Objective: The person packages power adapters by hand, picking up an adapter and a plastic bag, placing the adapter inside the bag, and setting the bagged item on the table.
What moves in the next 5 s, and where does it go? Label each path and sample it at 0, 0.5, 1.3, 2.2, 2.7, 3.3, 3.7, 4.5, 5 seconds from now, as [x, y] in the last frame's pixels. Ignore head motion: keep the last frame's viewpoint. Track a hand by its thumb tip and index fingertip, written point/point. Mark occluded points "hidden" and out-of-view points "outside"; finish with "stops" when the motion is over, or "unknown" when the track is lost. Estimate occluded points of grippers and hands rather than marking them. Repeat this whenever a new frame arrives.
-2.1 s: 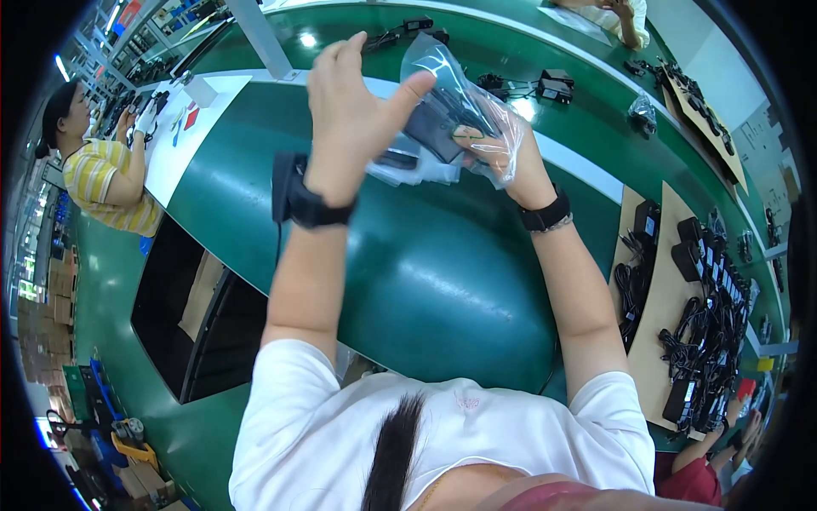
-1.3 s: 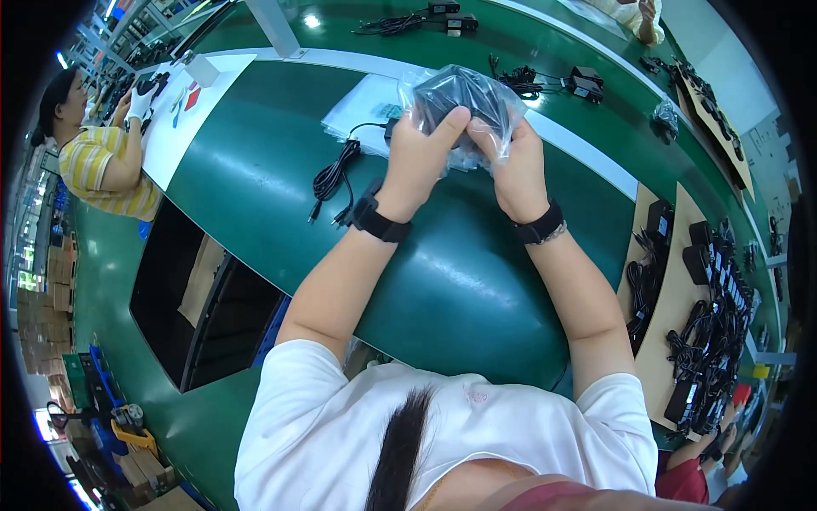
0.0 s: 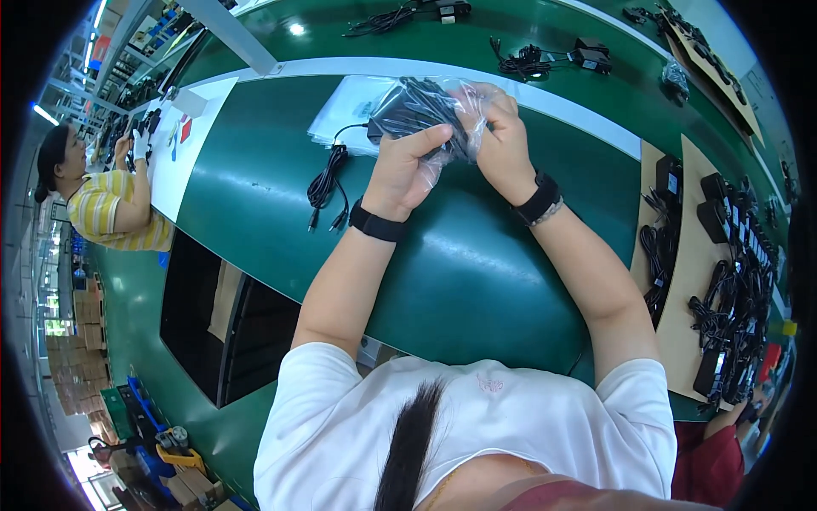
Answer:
black power adapter with cable: [415, 115] [375, 108] [403, 107] [447, 131] [450, 128] [558, 38] [590, 55] stops
clear plastic bag: [431, 118] [395, 106] [434, 84] [450, 108] [451, 122] [559, 34] [587, 50] stops
left hand: [446, 131]/[441, 101] [406, 110]/[402, 94] [436, 116]/[423, 91] [432, 115]/[436, 123] [409, 104]/[413, 102] [351, 120]/[331, 105] unknown
right hand: [458, 111]/[454, 93] [455, 110]/[447, 96] [464, 87]/[425, 85] [467, 90]/[446, 112] [456, 113]/[439, 83] [536, 52]/[542, 46] unknown

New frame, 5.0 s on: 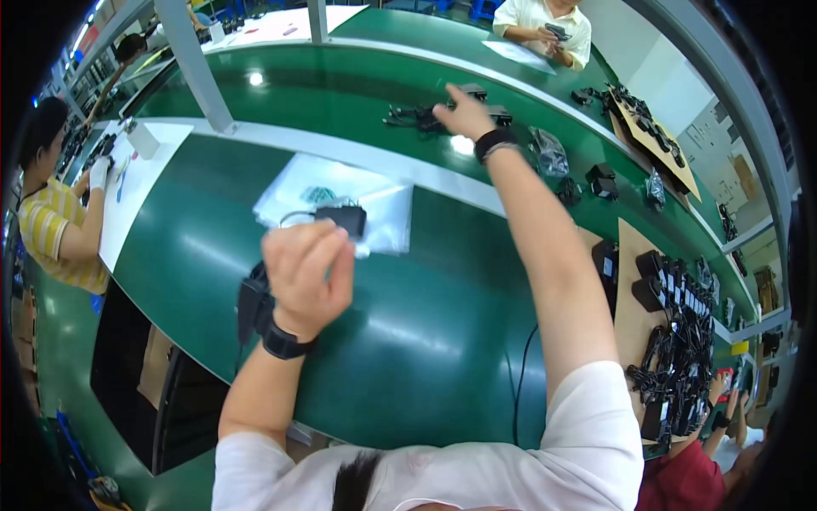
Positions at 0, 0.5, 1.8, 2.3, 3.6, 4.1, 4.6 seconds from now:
black power adapter with cable: [472, 93] [450, 72] [336, 240] [323, 245] [307, 252] [390, 242] [580, 141]
left hand: [343, 244]/[340, 232] [349, 238]/[345, 221] [348, 206]/[351, 198] [343, 206]/[344, 198] [362, 247]/[311, 216] [363, 233]/[347, 203] [327, 196]/[315, 182]
right hand: [433, 105]/[447, 87] [483, 9]/[483, 14] [418, 209]/[417, 188] [401, 237]/[396, 238] [383, 222]/[357, 239] [373, 253]/[364, 206] [593, 152]/[560, 144]

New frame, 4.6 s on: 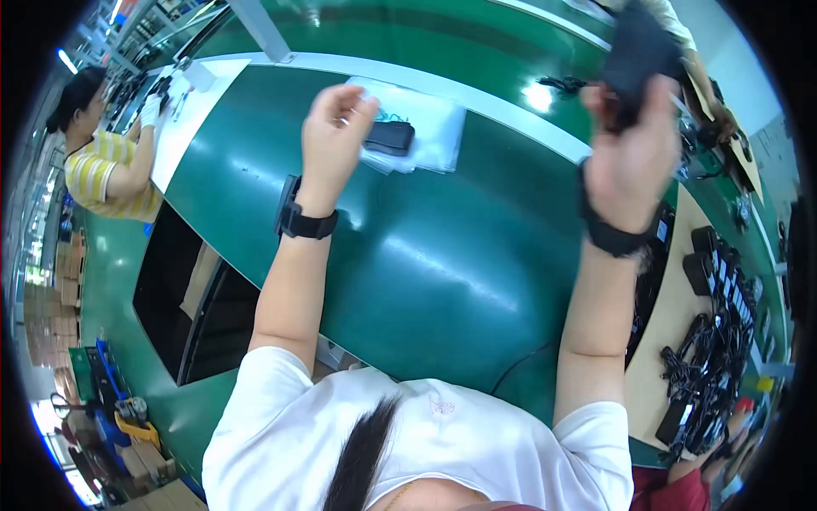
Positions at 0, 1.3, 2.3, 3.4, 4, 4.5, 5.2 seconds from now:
black power adapter with cable: [637, 61] [724, 90] [723, 97] [493, 125] [507, 125] [461, 150] [458, 185]
clear plastic bag: hidden [420, 137] [408, 118] [451, 167] [468, 173] [426, 164] [395, 155]
left hand: [379, 105]/[368, 94] [425, 131]/[410, 125] [385, 89]/[374, 72] [477, 186]/[445, 178] [476, 183]/[460, 174] [431, 125]/[428, 128] [394, 121]/[384, 118]
right hand: [655, 85]/[620, 72] [750, 131]/[717, 91] [748, 136]/[721, 97] [518, 120]/[497, 125] [532, 128]/[507, 130] [465, 168]/[483, 129] [467, 191]/[476, 173]

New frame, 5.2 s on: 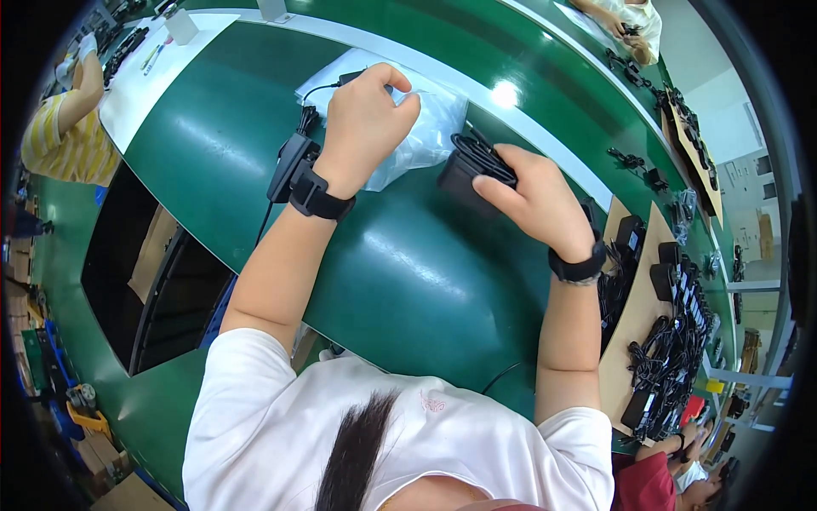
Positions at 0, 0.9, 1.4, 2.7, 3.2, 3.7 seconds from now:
black power adapter with cable: [474, 175] [449, 126] [430, 102] [434, 103] [400, 96] [398, 98]
clear plastic bag: [411, 134] [423, 115] [406, 86] [443, 110] [424, 105] [434, 96]
left hand: [418, 99]/[406, 93] [495, 156]/[485, 150] [503, 164]/[495, 152] [463, 120]/[467, 106] [422, 95]/[423, 92] [408, 82]/[416, 82]
right hand: [485, 183]/[491, 165] [463, 153]/[464, 146] [440, 121]/[460, 77] [462, 130]/[475, 94] [464, 136]/[471, 99] [482, 122]/[489, 130]

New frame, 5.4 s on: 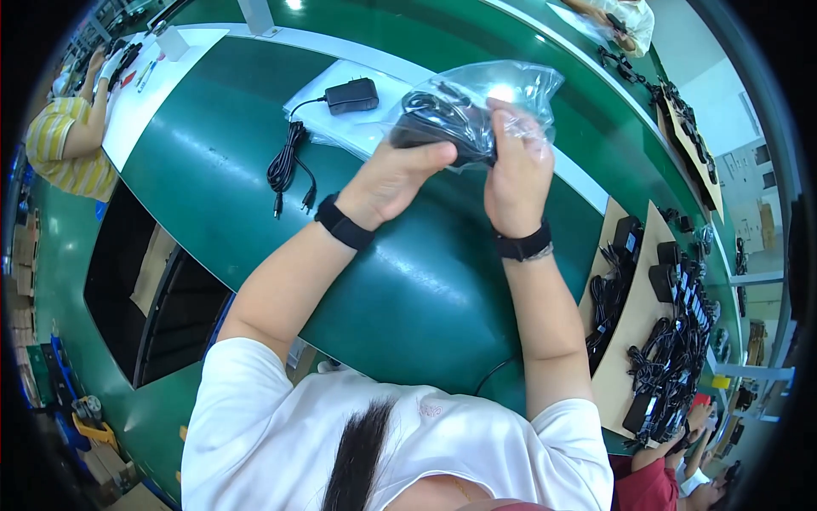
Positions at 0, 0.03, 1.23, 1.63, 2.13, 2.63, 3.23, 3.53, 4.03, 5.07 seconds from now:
black power adapter with cable: [443, 125] [455, 126] [451, 174] [440, 177] [446, 174] [440, 173] [442, 148] [433, 157] [537, 71] [616, 134]
clear plastic bag: [479, 109] [487, 107] [464, 141] [455, 148] [453, 140] [446, 143] [448, 132] [441, 145] [534, 68] [616, 131]
left hand: [448, 143]/[454, 114] [444, 139]/[454, 113] [444, 135]/[446, 145] [428, 127]/[423, 137] [446, 135]/[430, 160] [433, 119]/[423, 143] [425, 114]/[412, 133] [436, 108]/[431, 119] [366, 79]/[352, 70] [400, 91]/[401, 103]
right hand: [501, 116]/[490, 101] [507, 115]/[496, 100] [490, 122]/[478, 146] [466, 141]/[445, 132] [466, 139]/[467, 152] [454, 150]/[439, 148] [474, 129]/[454, 131] [459, 142]/[447, 127] [529, 85]/[532, 66] [764, 306]/[766, 306]

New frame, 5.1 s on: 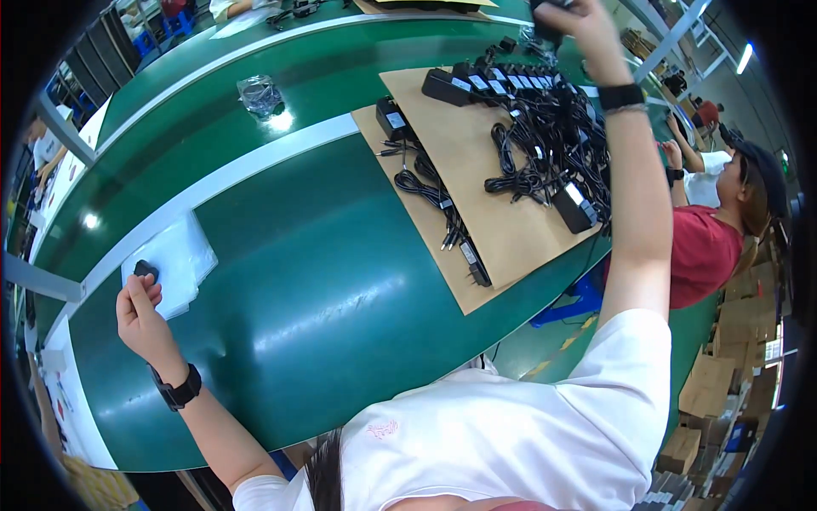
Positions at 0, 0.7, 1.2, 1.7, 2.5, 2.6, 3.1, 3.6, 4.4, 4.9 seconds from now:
black power adapter with cable: [551, 18] [175, 182] [36, 257] [165, 262] [192, 302] [181, 288] [159, 289] [182, 145] [183, 142] [190, 138]
clear plastic bag: hidden hidden hidden hidden hidden hidden hidden [181, 260] [185, 258] [167, 287]
left hand: [132, 277]/[145, 276] [107, 221]/[154, 142] unknown
right hand: [549, 2]/outside [133, 190]/[129, 83] [193, 156]/[138, 251] [177, 230]/[167, 234] [188, 247]/[182, 269] [190, 243]/[178, 254] [177, 279]/[167, 274] [184, 159]/[192, 142] [186, 157]/[193, 139] [192, 151]/[206, 139]

